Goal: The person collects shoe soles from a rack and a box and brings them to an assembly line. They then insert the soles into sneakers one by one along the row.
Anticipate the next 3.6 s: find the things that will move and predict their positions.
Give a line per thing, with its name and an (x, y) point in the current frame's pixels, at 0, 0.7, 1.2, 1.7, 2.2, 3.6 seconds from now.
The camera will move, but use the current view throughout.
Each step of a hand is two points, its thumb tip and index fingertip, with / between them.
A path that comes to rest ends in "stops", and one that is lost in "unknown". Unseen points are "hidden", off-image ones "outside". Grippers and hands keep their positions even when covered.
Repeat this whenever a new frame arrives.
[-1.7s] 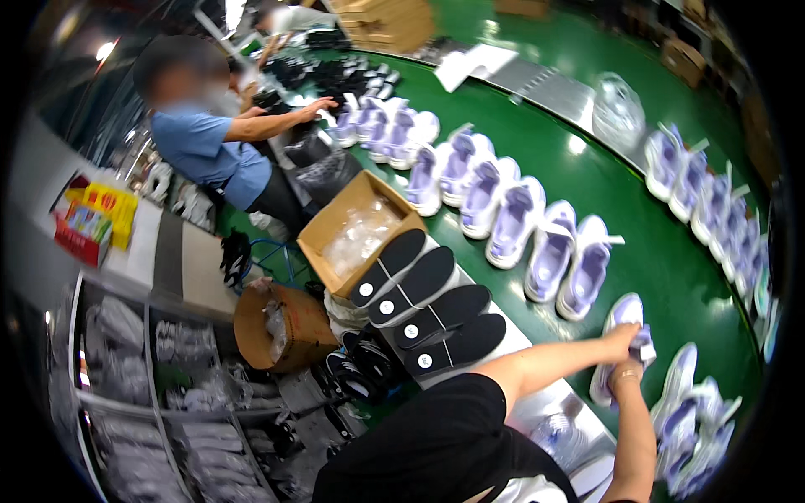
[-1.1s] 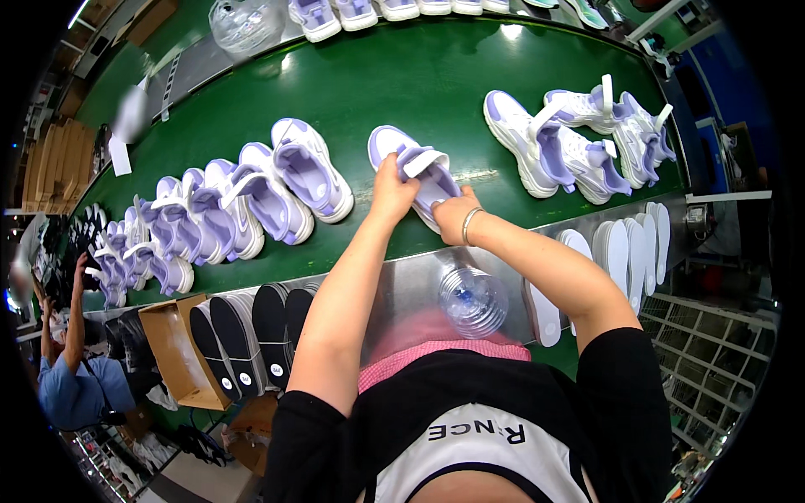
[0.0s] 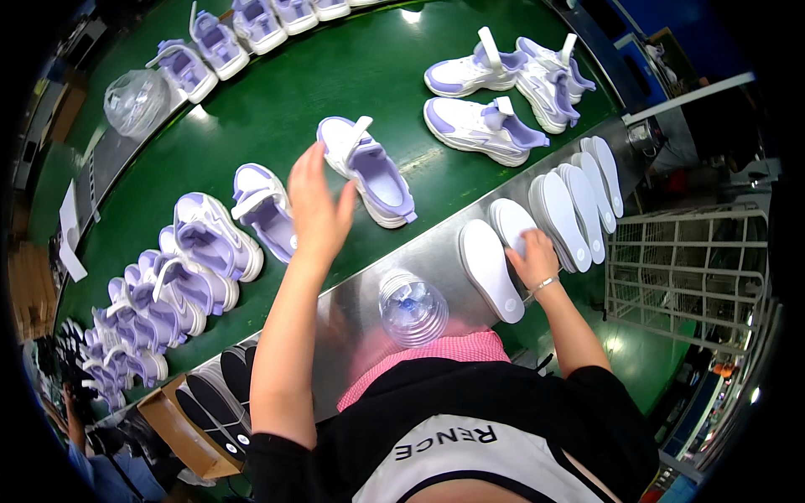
white and lavender sneaker: (367, 172) (364, 193) (351, 194) (342, 186) (346, 186) (315, 189)
pale insole: (516, 233) (414, 221) (374, 199) hidden hidden hidden
left hand: (348, 183)/(322, 144) (355, 159)/(339, 163) (340, 169)/(324, 173) (333, 175)/(324, 172) (328, 173)/(313, 174) (360, 240)/(348, 219)
right hand: (510, 250)/(520, 234) (406, 210)/(415, 208) (407, 218)/(407, 211) (349, 214)/(351, 205) (386, 238)/(384, 231) (494, 264)/(487, 245)

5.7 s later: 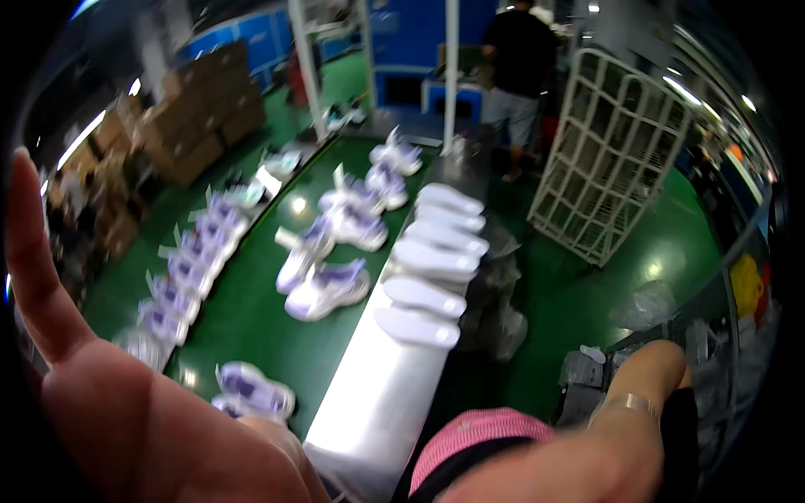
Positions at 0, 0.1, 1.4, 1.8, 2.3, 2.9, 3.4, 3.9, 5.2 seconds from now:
left hand: outside/(255, 466) outside/(286, 423) unknown
right hand: (558, 483)/(484, 489) (593, 480)/(525, 489) outside unknown

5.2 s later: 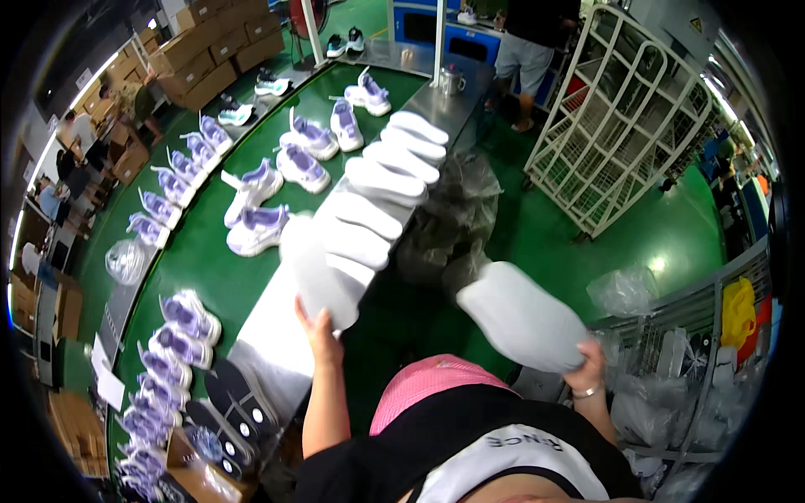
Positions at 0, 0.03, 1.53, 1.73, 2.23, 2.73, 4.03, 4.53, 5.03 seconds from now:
stack of pale insoles: (525, 318) (503, 311) (313, 230) (347, 215) (362, 224) (362, 224) (362, 224) (357, 207) (342, 199)
stack of pale insoles: (317, 270) (302, 279) (284, 277) (293, 285) (306, 295) (267, 265) (374, 177) (371, 180) (366, 172)
left hand: (328, 313)/(305, 292) (314, 318)/(293, 303) (302, 240)/(298, 249) (295, 279)/(267, 288) (306, 292)/(303, 304) (252, 281)/(273, 266) (384, 220)/(360, 195) (364, 219)/(328, 210) (287, 221)/(259, 211)
right hand: (580, 352)/(571, 330) (563, 337)/(549, 313) (324, 232)/(319, 219) (349, 221)/(349, 219) (339, 238)/(342, 227) (288, 258)/(288, 259) (390, 174)/(390, 188) (388, 191)/(387, 164) (368, 212)/(367, 194)

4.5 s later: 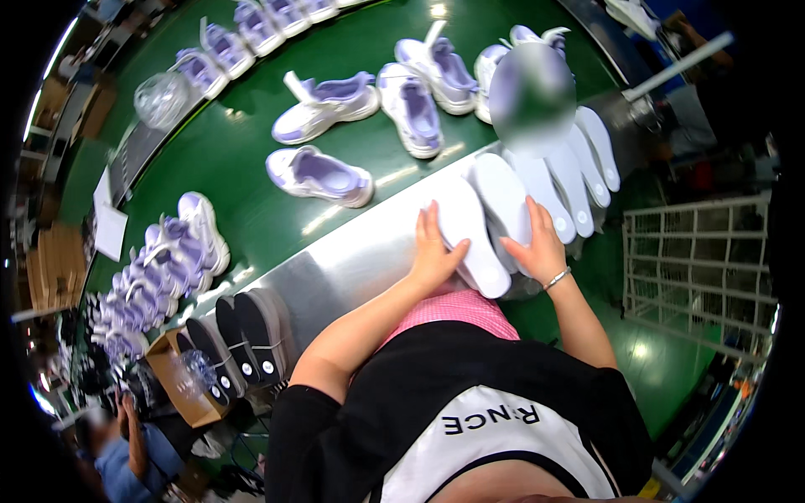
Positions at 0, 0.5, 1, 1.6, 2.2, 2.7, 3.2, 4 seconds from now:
white and lavender sneaker: (320, 176) (309, 168) (294, 143) (292, 150) (292, 150) (298, 139) (301, 168) (314, 171)
white and lavender sneaker: (326, 108) (326, 108) (325, 101) (356, 123) stops
clear plastic water bottle: (195, 372) (195, 372) (195, 372) (284, 317) (405, 241) (443, 231) stops
stack of pale insoles: (506, 207) (509, 188) stops
pale insole: hidden (470, 227) (474, 211) (488, 204) (463, 180) (353, 165) (328, 163) hidden
left hand: (465, 243)/(431, 202) (370, 176)/(338, 141) (352, 122)/(347, 118) (215, 328)/(189, 332) (397, 280)/(400, 274) (308, 125)/(285, 111) (306, 148)/(302, 153) (322, 172)/(309, 161)
right hand: (514, 237)/(536, 201) (477, 254)/(491, 228) (477, 255)/(488, 227) (497, 237)/(503, 209) (485, 217)/(485, 207) (377, 180)/(385, 175) (339, 183)/(338, 175) (343, 188)/(344, 186)

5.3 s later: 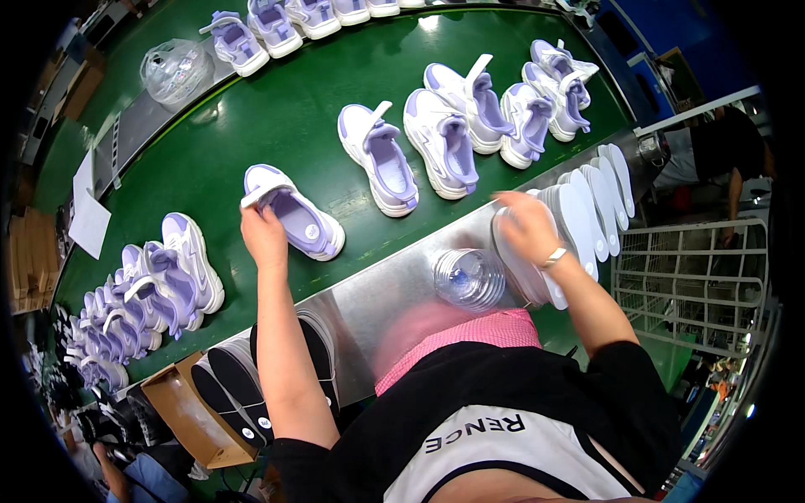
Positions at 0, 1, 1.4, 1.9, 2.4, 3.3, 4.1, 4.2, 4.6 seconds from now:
white and lavender sneaker: (379, 158) (384, 179) (375, 180) (374, 181) (375, 179) (332, 189) (326, 183) stops
pale insole: hidden (406, 188) (402, 182) (389, 185) (393, 183) (342, 198) (336, 191) stops
pale insole: hidden hidden hidden hidden hidden hidden (567, 220) (568, 203) (569, 206)
left hand: (270, 205)/(256, 193) (365, 154)/(351, 150) (362, 158)/(348, 157) (359, 159)/(347, 158) (357, 157)/(345, 159) (310, 147)/(303, 136) (442, 153)/(421, 140) (447, 142)/(431, 130) (431, 128)/(425, 136)
right hand: (506, 228)/(501, 205) (409, 191)/(414, 187) (434, 196)/(431, 188) (409, 196)/(405, 194) (423, 205)/(419, 200) (478, 211)/(477, 207) (565, 252)/(580, 239) (568, 239)/(580, 226) (575, 238)/(583, 223)

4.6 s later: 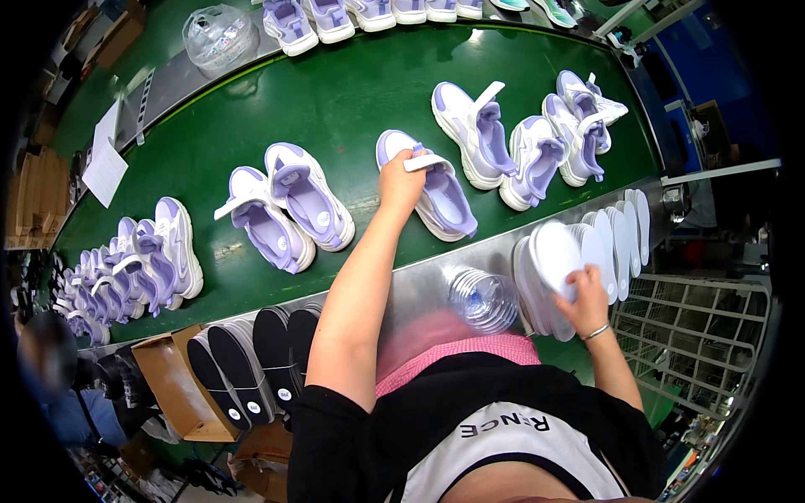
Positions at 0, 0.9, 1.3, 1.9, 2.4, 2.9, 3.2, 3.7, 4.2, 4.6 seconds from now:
white and lavender sneaker: (426, 185) (422, 185) (417, 182) (416, 183) (421, 185) (418, 190) (367, 176) stops
white and lavender sneaker: (473, 133) (473, 133) (473, 133) (473, 133) (473, 133) (473, 135) (450, 170) (450, 174) (449, 173) (440, 178)
pale insole: (558, 260) (449, 202) (446, 202) (441, 202) (438, 202) (431, 211) (408, 205) (368, 194) stops
pale insole: hidden hidden hidden hidden hidden hidden (614, 254) (613, 253) (500, 190) (468, 187)
pale insole: hidden hidden hidden hidden hidden hidden hidden hidden (509, 218) (478, 243)
left hand: (425, 153)/(419, 161) (424, 165)/(413, 165) (422, 181)/(411, 167) (418, 181)/(409, 167) (426, 175)/(413, 170) (394, 188)/(388, 174) (391, 164)/(362, 139) (450, 151)/(438, 143) (444, 152)/(429, 147) (435, 155)/(423, 156)
right hand: (559, 295)/(572, 280) (471, 230)/(475, 217) (433, 203)/(432, 198) (427, 203)/(421, 188) (461, 233)/(457, 229) (497, 175)/(498, 166) (502, 230)/(506, 200) (601, 281)/(615, 270) (498, 204)/(498, 203) (484, 205)/(483, 188)

